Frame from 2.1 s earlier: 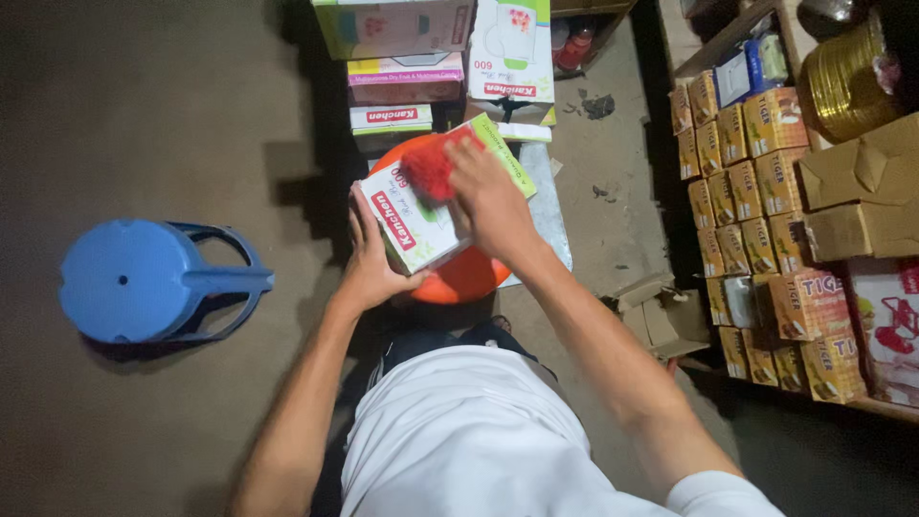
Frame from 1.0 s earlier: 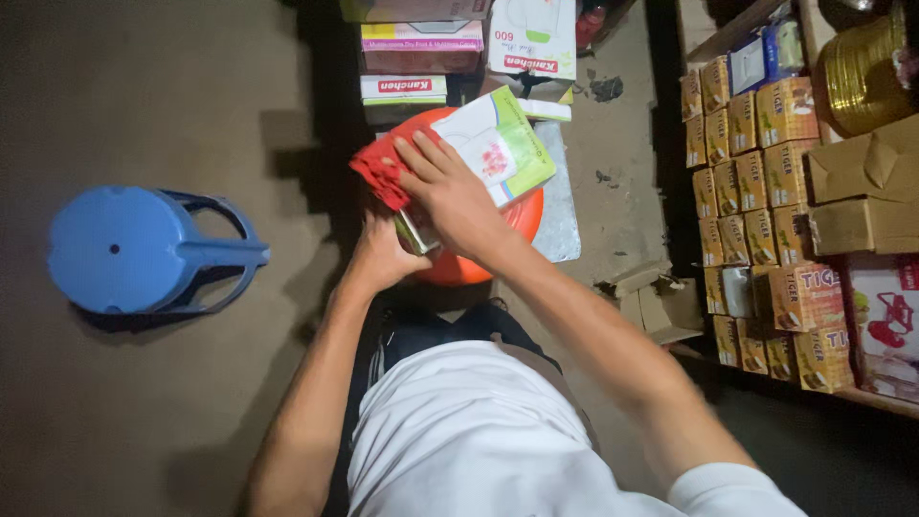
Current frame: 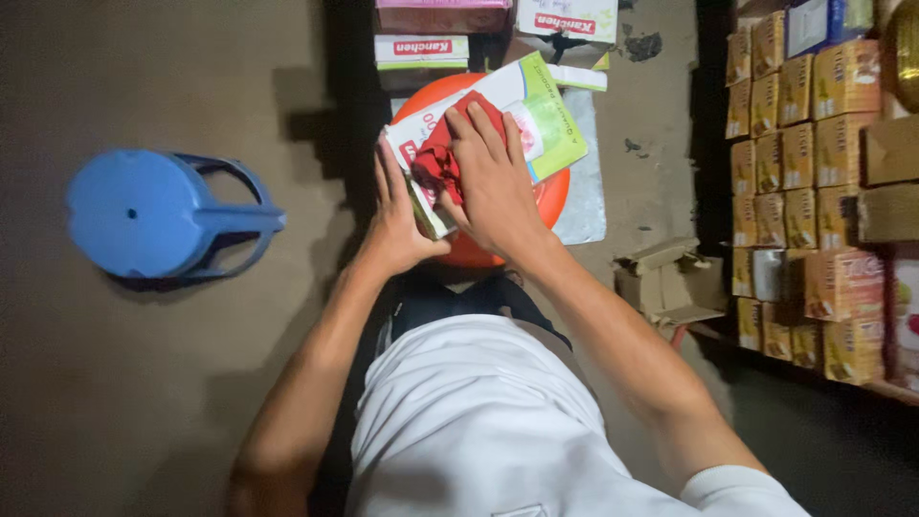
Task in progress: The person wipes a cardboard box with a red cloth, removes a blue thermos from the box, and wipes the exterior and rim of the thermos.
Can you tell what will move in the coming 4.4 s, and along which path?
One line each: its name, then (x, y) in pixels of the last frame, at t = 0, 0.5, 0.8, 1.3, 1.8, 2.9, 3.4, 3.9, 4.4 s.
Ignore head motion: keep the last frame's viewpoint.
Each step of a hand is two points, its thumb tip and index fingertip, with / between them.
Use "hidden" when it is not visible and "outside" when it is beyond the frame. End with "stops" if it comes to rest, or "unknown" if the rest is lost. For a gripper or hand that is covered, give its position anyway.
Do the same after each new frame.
white and green Kanchan cardboard box: (485, 144) (474, 156) (479, 167) (475, 171) (476, 170) (468, 169) (469, 171) (485, 207) (476, 172)
red cloth: (452, 146) (458, 138) (453, 192) (471, 184) (484, 186) (527, 173) (552, 177) (573, 142) (536, 147)
left hand: (450, 246)/(377, 141) (450, 254)/(374, 156) (448, 251)/(373, 150) (446, 249)/(376, 146) (446, 254)/(374, 150) (445, 247)/(374, 149) (445, 249)/(371, 149) (425, 204)/(411, 160) (442, 250)/(375, 155)
right hand: (445, 196)/(453, 150) (453, 192)/(447, 125) (452, 246)/(435, 184) (469, 235)/(449, 176) (486, 232)/(474, 168) (519, 216)/(517, 153) (548, 216)/(544, 161) (565, 176)/(575, 119) (520, 202)/(527, 139)

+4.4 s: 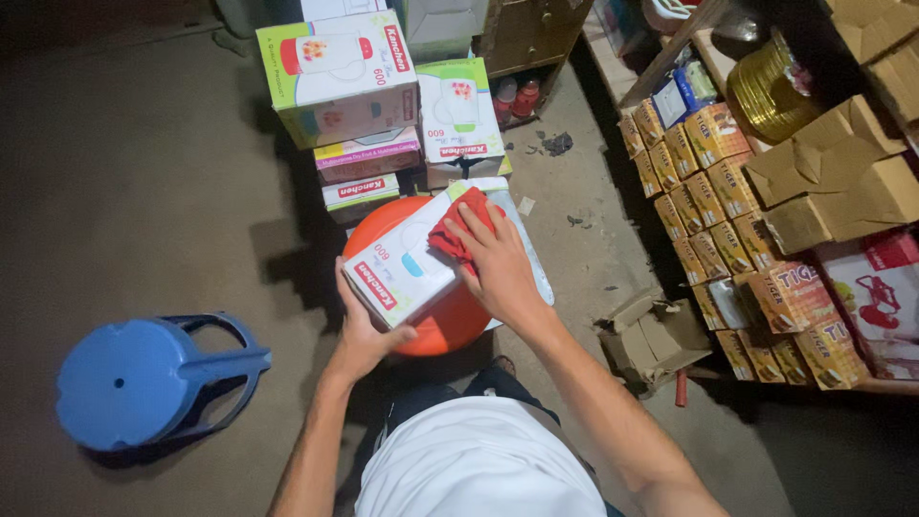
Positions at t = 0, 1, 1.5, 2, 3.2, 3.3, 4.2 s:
red cloth: (459, 227) (393, 276) (415, 277) (383, 286) (438, 260) (410, 297) (431, 267)
right hand: (461, 272)/(449, 222) (402, 324)/(376, 276) (425, 325)/(400, 273) (401, 331)/(370, 283) (451, 308)/(428, 252) (421, 335)/(393, 283) (437, 310)/(415, 257)

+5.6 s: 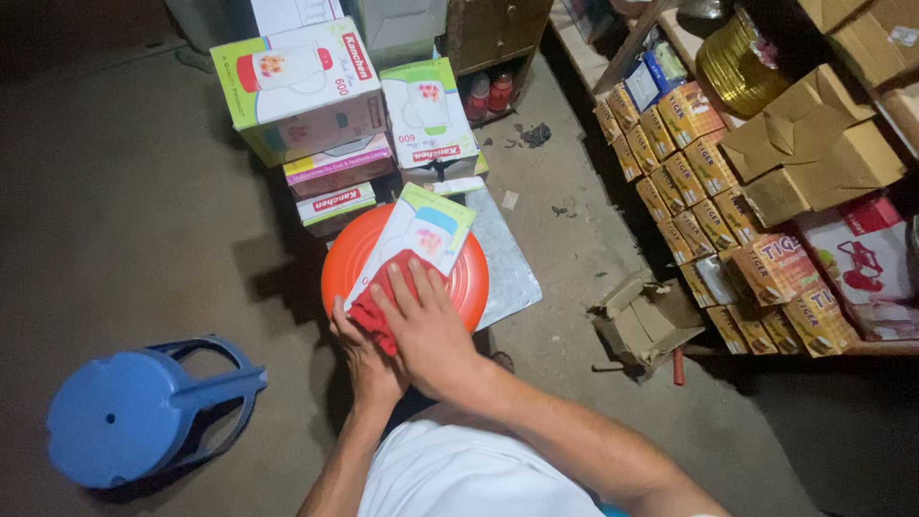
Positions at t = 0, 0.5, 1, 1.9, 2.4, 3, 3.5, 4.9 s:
white and green Kanchan cardboard box: (409, 260) (407, 265) (404, 263) (395, 242) (381, 271) (379, 283) (383, 287) (388, 286)
red cloth: (391, 299) (423, 239) (447, 198) (384, 266) (388, 234) (336, 318) (354, 296) (431, 285)
left hand: (417, 332)/(341, 298) (424, 336)/(336, 299) (422, 335)/(327, 296) (393, 317)/(315, 272) (399, 336)/(382, 303) (396, 328)/(366, 287) (403, 320)/(385, 293) (407, 322)/(394, 301)
right hand: (399, 344)/(380, 282) (421, 279)/(411, 223) (452, 219)/(449, 184) (411, 301)/(383, 245) (418, 271)/(374, 215) (362, 351)/(310, 302) (385, 333)/(335, 275) (452, 332)/(410, 287)

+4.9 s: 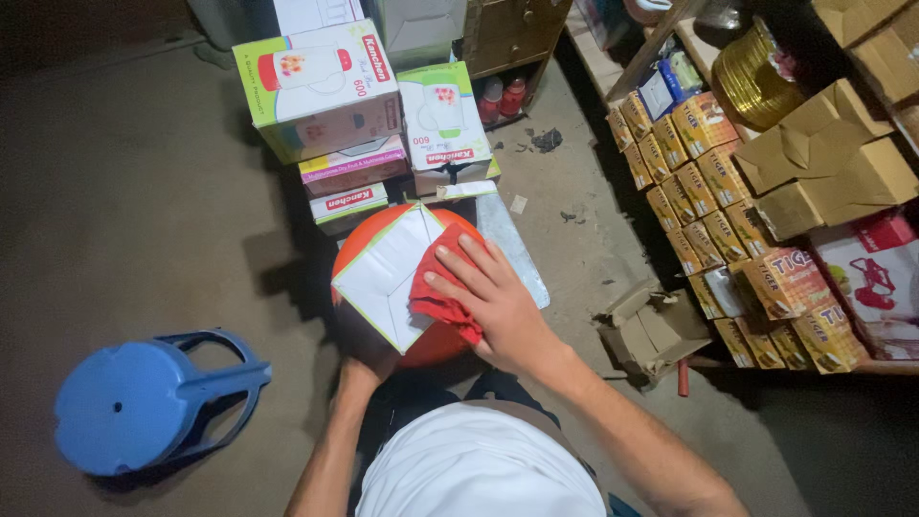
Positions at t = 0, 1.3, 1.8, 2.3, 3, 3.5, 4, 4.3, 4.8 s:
white and green Kanchan cardboard box: (401, 281) (398, 273) (391, 272) (385, 262) (414, 266) (397, 280) (391, 275) (403, 273) (399, 274)
red cloth: (445, 280) (438, 229) (463, 232) (461, 252) (441, 279) (385, 298) (378, 250) (413, 239) (452, 206)
left hand: (418, 318)/(406, 296) (412, 305)/(410, 286) (403, 332)/(398, 308) (394, 337)/(405, 308) (374, 312)/(428, 305) (354, 334)/(393, 321) (350, 326)/(396, 310) (341, 317)/(388, 306) (352, 287)/(350, 280)
right hand: (464, 328)/(426, 281) (437, 254)/(429, 216) (462, 246)/(442, 237) (456, 274)/(448, 244) (440, 315)/(433, 267) (408, 344)/(374, 281) (394, 284)/(374, 240) (414, 265)/(403, 228) (449, 234)/(430, 230)

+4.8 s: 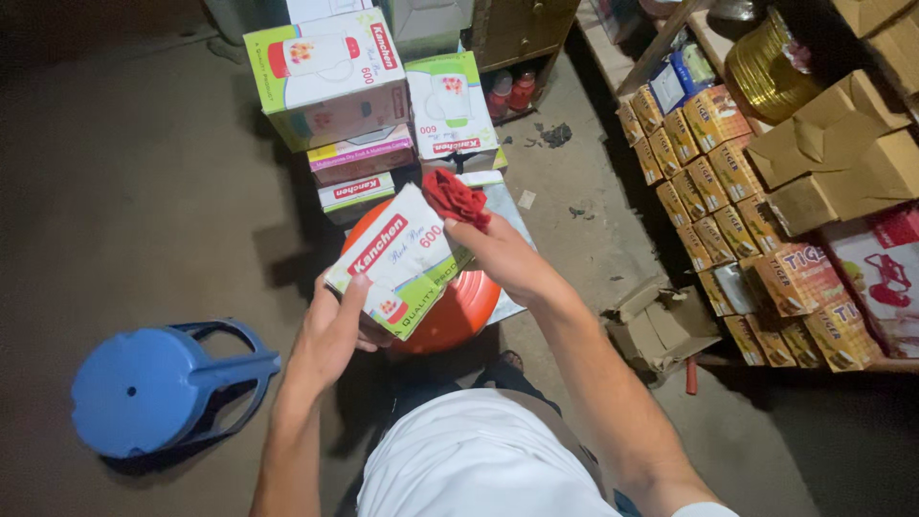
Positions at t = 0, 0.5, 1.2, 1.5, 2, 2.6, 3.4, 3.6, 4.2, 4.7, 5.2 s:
white and green Kanchan cardboard box: (402, 264) (402, 253) (397, 243) (400, 244) (403, 240) (404, 243) (394, 251) (397, 246) (396, 260) (397, 250) (402, 249)
red cloth: (455, 197) (452, 194) (468, 207) (470, 208) (473, 210) (413, 218) (393, 228) (359, 276) (382, 206) (413, 216) (462, 232)
left hand: (355, 277)/(354, 270) (428, 302)/(382, 225) (413, 287)/(373, 216) (412, 283)/(379, 215) (415, 277)/(382, 215) (418, 301)/(343, 207) (414, 302)/(318, 244) (421, 304)/(334, 245) (423, 305)/(341, 255) (416, 302)/(332, 244) (417, 313)/(320, 225)
right hand: (452, 225)/(433, 221) (445, 217)/(432, 219) (460, 228)/(447, 214) (458, 231)/(447, 217) (460, 229)/(450, 219) (434, 270)/(388, 220) (407, 278)/(373, 218) (379, 316)/(329, 268) (394, 251)/(364, 204) (426, 259)/(401, 201) (454, 264)/(450, 224)

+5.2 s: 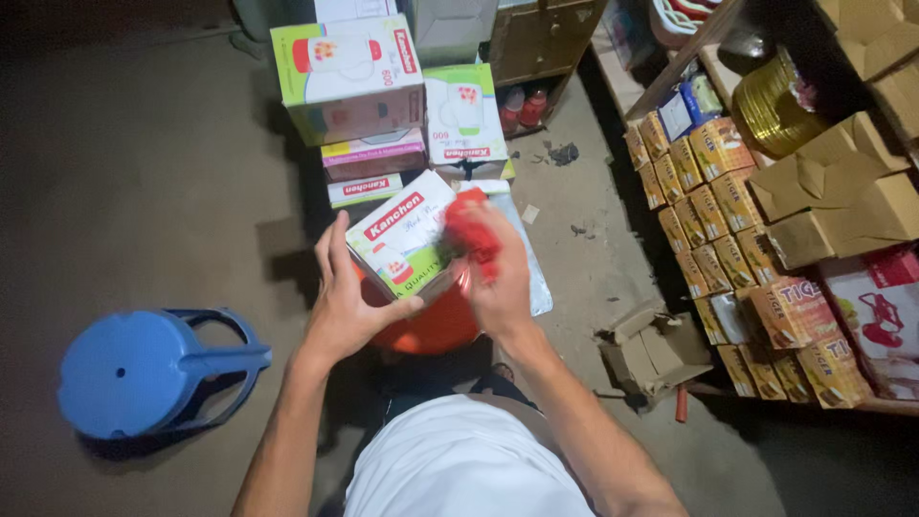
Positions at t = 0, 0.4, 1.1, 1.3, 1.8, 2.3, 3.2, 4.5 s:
white and green Kanchan cardboard box: (411, 241) (404, 237) (405, 237) (405, 246) (397, 240) (401, 242) (391, 245) (388, 236)
red cloth: (471, 230) (468, 220) (469, 216) (467, 214) (474, 212) (471, 207) (468, 208) (475, 216)
blue thermos with black lid: hidden hidden hidden hidden (410, 257) (410, 257) (410, 257) (374, 179)
left hand: (420, 306)/(333, 211) (407, 272)/(383, 204) (416, 259)/(386, 204) (390, 234)/(371, 182) (306, 178)/(295, 146) (386, 228)/(383, 220) (361, 263)/(364, 247) (346, 178)/(300, 169)
right hand: (461, 261)/(460, 221) (455, 232)/(446, 223) (459, 235)/(452, 216) (460, 235)/(454, 235) (467, 231)/(461, 229) (459, 233)/(461, 223) (453, 236)/(453, 200) (454, 221)/(463, 214)

